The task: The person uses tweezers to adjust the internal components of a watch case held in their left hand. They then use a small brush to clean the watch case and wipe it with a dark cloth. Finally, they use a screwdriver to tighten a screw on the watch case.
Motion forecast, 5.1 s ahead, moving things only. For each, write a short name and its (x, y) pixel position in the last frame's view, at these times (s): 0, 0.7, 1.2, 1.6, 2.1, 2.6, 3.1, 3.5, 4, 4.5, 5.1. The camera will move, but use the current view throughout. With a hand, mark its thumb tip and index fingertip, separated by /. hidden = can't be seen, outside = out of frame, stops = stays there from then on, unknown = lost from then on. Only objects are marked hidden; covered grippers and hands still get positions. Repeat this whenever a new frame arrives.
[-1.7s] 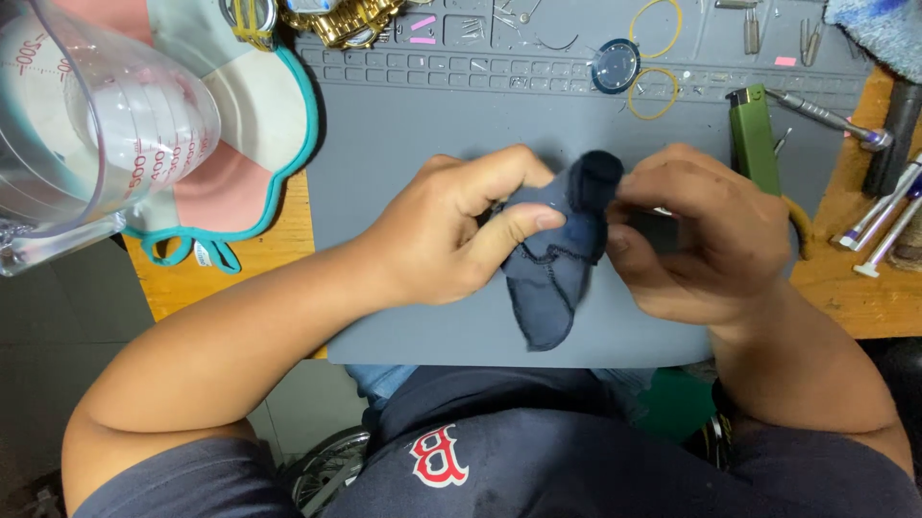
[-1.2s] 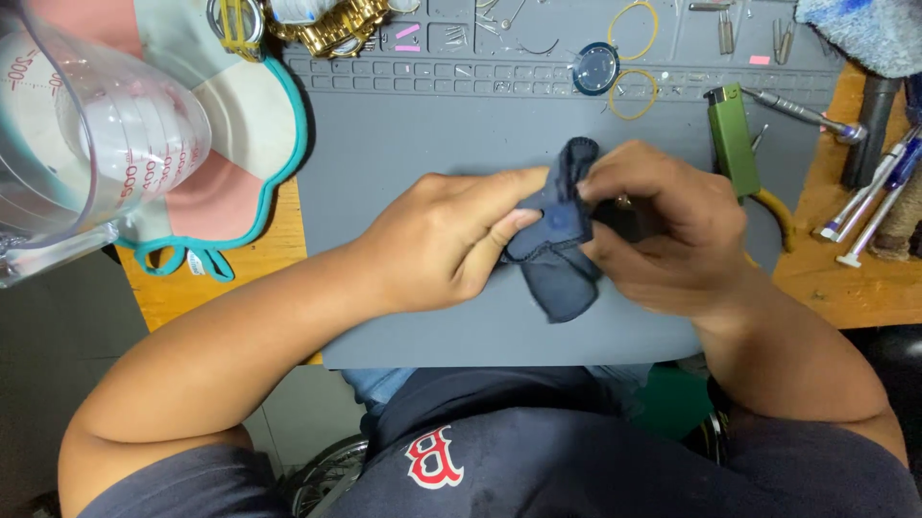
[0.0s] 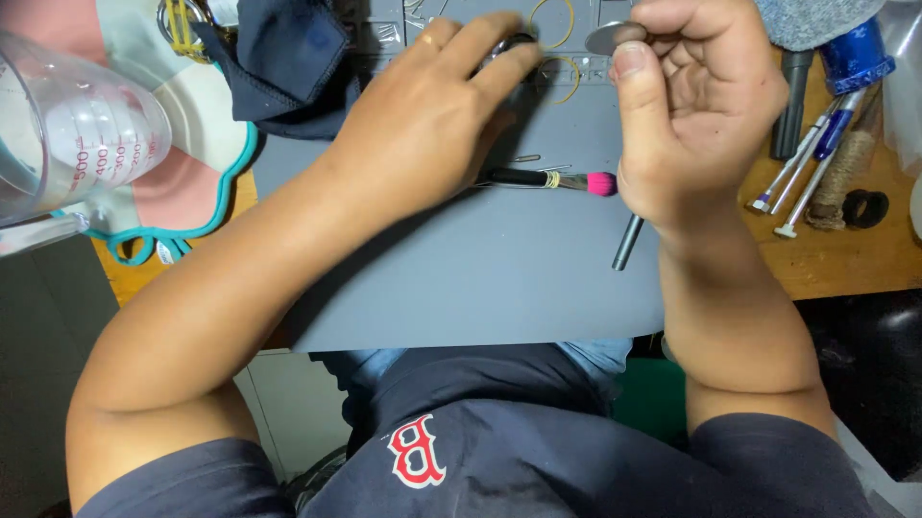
round metal watch case: (511, 52) (520, 16) (529, 26) (528, 12) (516, 7) (511, 10) (513, 10) (508, 13) (503, 13) (503, 10) (514, 24)
metal watch case back: (615, 37) (589, 45) (552, 53) (532, 52) (527, 52) (523, 52) (524, 50) (520, 51) (515, 48) (515, 45) (523, 57)
left hand: (506, 103)/(535, 48) (508, 50)/outside (501, 49)/(537, 28) (506, 61)/(532, 35) (510, 66)/(524, 10) (500, 56)/(524, 11) (501, 59)/(522, 12) (498, 50)/(520, 9) (494, 44)/outside (489, 41)/(517, 5) (498, 51)/(531, 28)
right hand: (633, 38)/(643, 23) (613, 39)/(611, 25) (556, 58)/(569, 45) (556, 39)/(560, 40) (549, 63)/(563, 42) (542, 60)/(559, 43) (537, 57)/(565, 50) (530, 69)/(553, 38) (535, 66)/(543, 53) (541, 56)/(542, 46) (542, 62)/(547, 51)

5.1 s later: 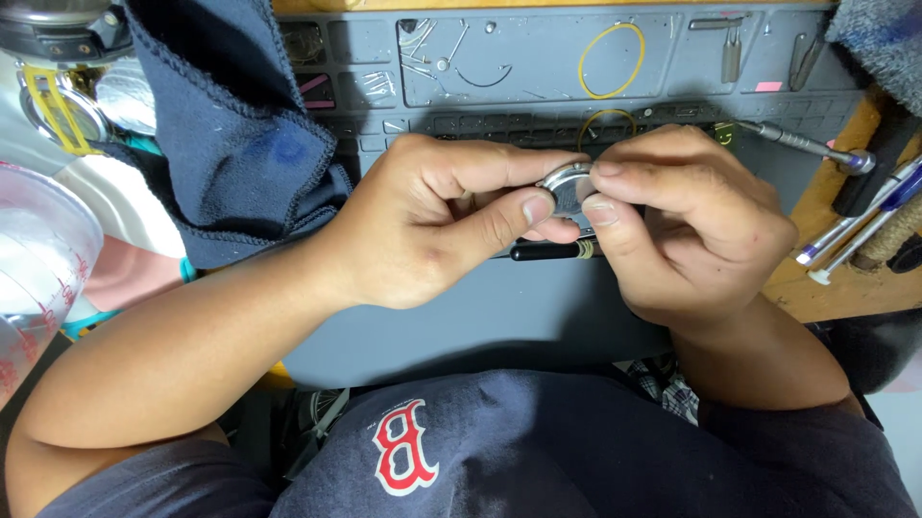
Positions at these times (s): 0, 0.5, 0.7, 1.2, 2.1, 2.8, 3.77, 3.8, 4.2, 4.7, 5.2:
round metal watch case: (572, 189) (570, 191) (575, 199) (568, 212) (573, 227) (591, 256) (582, 256) (580, 260) (583, 269) (579, 293) (575, 296)
metal watch case back: (573, 194) (570, 197) (575, 204) (568, 217) (572, 232) hidden hidden hidden hidden hidden hidden
left hand: (544, 208)/(588, 161) (531, 213)/(574, 164) (531, 218)/(572, 170) (559, 229)/(556, 192) (549, 234)/(577, 205) (533, 255)/(586, 223) (571, 277)/(580, 247) (572, 278)/(580, 252) (563, 278)/(565, 263) (548, 306)/(567, 284) (554, 307)/(547, 299)
right hand: (595, 189)/(605, 177) (589, 194)/(597, 154) (594, 203)/(583, 163) (581, 224)/(581, 189) (590, 238)/(592, 205) (612, 262)/(591, 216) (590, 252)/(604, 253) (589, 255)/(600, 252) (603, 276)/(589, 244) (616, 274)/(584, 266) (608, 293)/(585, 273)

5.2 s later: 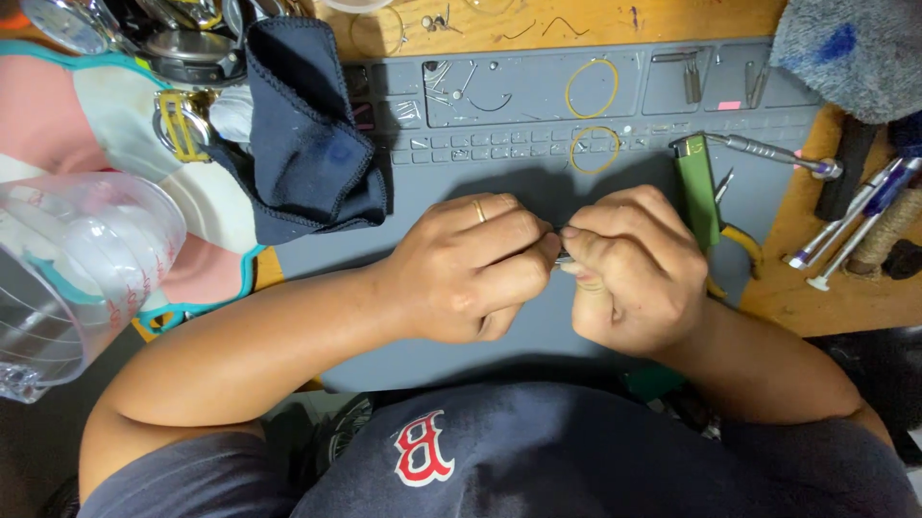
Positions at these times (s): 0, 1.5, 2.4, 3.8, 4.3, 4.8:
round metal watch case: (562, 256) (561, 178) (569, 200) (566, 196) (572, 206) (560, 204)
metal watch case back: hidden (565, 182) (570, 204) (566, 197) (574, 209) (560, 208)
left hand: (540, 255)/(539, 262) (543, 201)/(551, 184) (551, 220)/(562, 191) (550, 208)/(551, 203) (550, 226)/(557, 207) (543, 217)/(554, 194)
right hand: (588, 252)/(573, 244) (570, 194)/(579, 162) (586, 200)/(603, 188) (575, 185)/(593, 161) (589, 205)/(594, 180) (572, 206)/(582, 184)

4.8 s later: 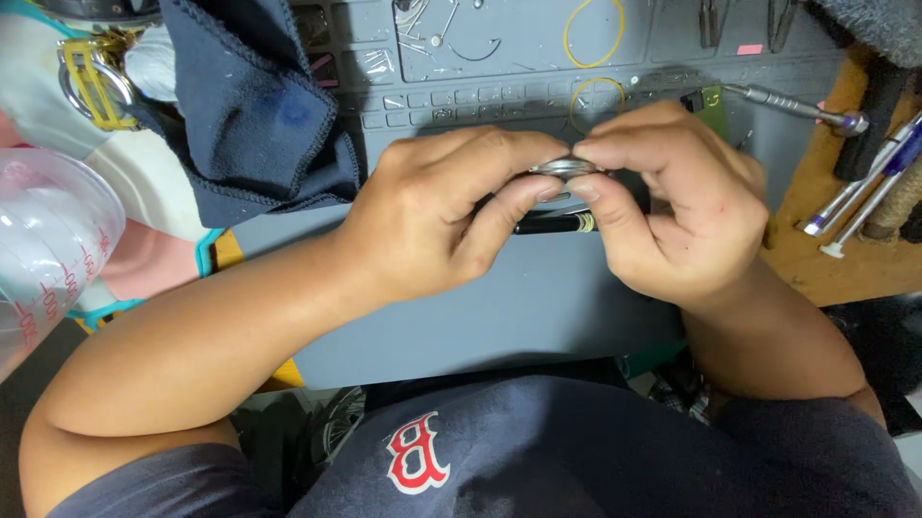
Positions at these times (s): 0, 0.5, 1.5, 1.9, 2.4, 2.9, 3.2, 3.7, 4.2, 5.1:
round metal watch case: (565, 168) (574, 203) (573, 203) (574, 214) (562, 190) (577, 183) (577, 183) (551, 170) (543, 165) (567, 152)
metal watch case back: (565, 173) (574, 207) hidden hidden hidden hidden hidden hidden hidden (567, 156)
left hand: (546, 184)/(558, 155) (530, 204)/(558, 184) (515, 197)/(559, 179) (503, 217)/(562, 186) (562, 191)/(566, 153) (546, 189)/(563, 173) (548, 191)/(562, 178) (520, 169)/(547, 149) (496, 158)/(530, 148) (545, 162)/(555, 138)
right hand: (578, 171)/(589, 144) (573, 214)/(577, 167) (584, 206)/(582, 178) (612, 190)/(578, 186) (581, 182)/(589, 185) (580, 193)/(579, 163) (588, 190)/(583, 164) (561, 156)/(564, 157) (545, 165)/(554, 152) (586, 156)/(586, 129)

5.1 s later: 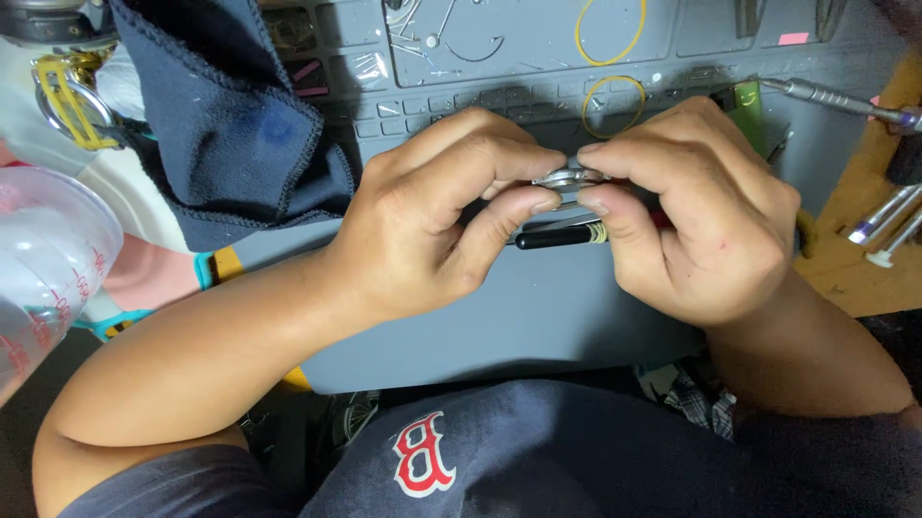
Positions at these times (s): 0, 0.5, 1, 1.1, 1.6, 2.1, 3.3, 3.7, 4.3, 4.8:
round metal watch case: (569, 178) (564, 183) (558, 195) (557, 197) (549, 186) (547, 193) (552, 203) (552, 194) (575, 212) (589, 271)
left hand: (542, 193)/(556, 164) (540, 195)/(552, 165) (505, 182)/(544, 177) (490, 187)/(540, 177) (489, 194)/(524, 182) (502, 190)/(518, 198) (523, 201)/(519, 212) (499, 198)/(508, 215) (537, 217)/(539, 211) (539, 269)/(567, 241)
right hand: (591, 182)/(593, 150) (586, 178)/(588, 154) (574, 201)/(569, 172) (573, 200)/(567, 176) (562, 185)/(562, 176) (577, 170)/(573, 195) (574, 178)/(567, 205) (573, 190)/(575, 199) (572, 215)/(573, 193) (603, 287)/(599, 239)

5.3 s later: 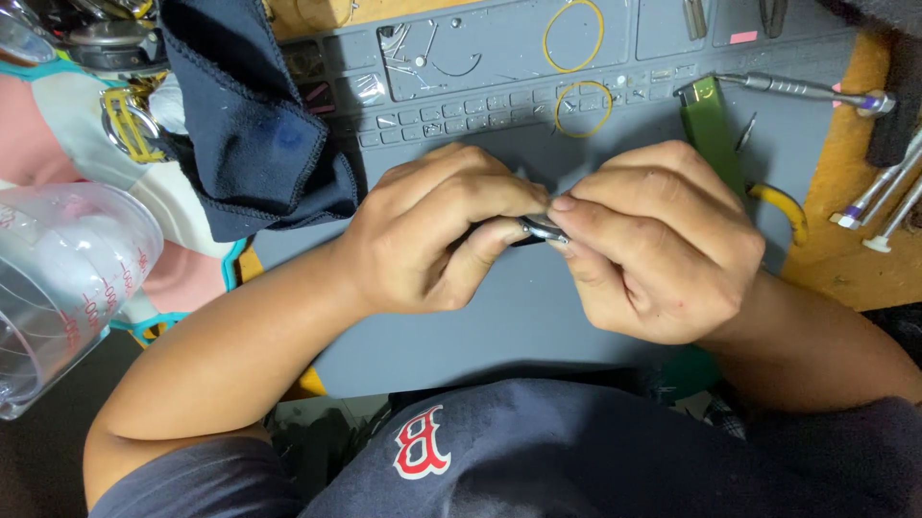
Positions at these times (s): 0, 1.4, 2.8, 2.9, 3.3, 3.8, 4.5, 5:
round metal watch case: (543, 229) (508, 166) (536, 194) (538, 193) (538, 163) (520, 158) (516, 162) (514, 166)
left hand: (513, 230)/(538, 201) (501, 168)/(485, 187) (504, 187)/(530, 169) (510, 186)/(535, 164) (517, 162)/(531, 136) (467, 151)/(507, 138) (462, 152)/(498, 145) (478, 160)/(481, 188)
right hand: (569, 242)/(558, 205) (526, 160)/(540, 183) (558, 197)/(553, 164) (560, 197)/(555, 164) (546, 158)/(551, 147) (526, 153)/(527, 143) (523, 160)/(529, 155) (535, 159)/(541, 180)

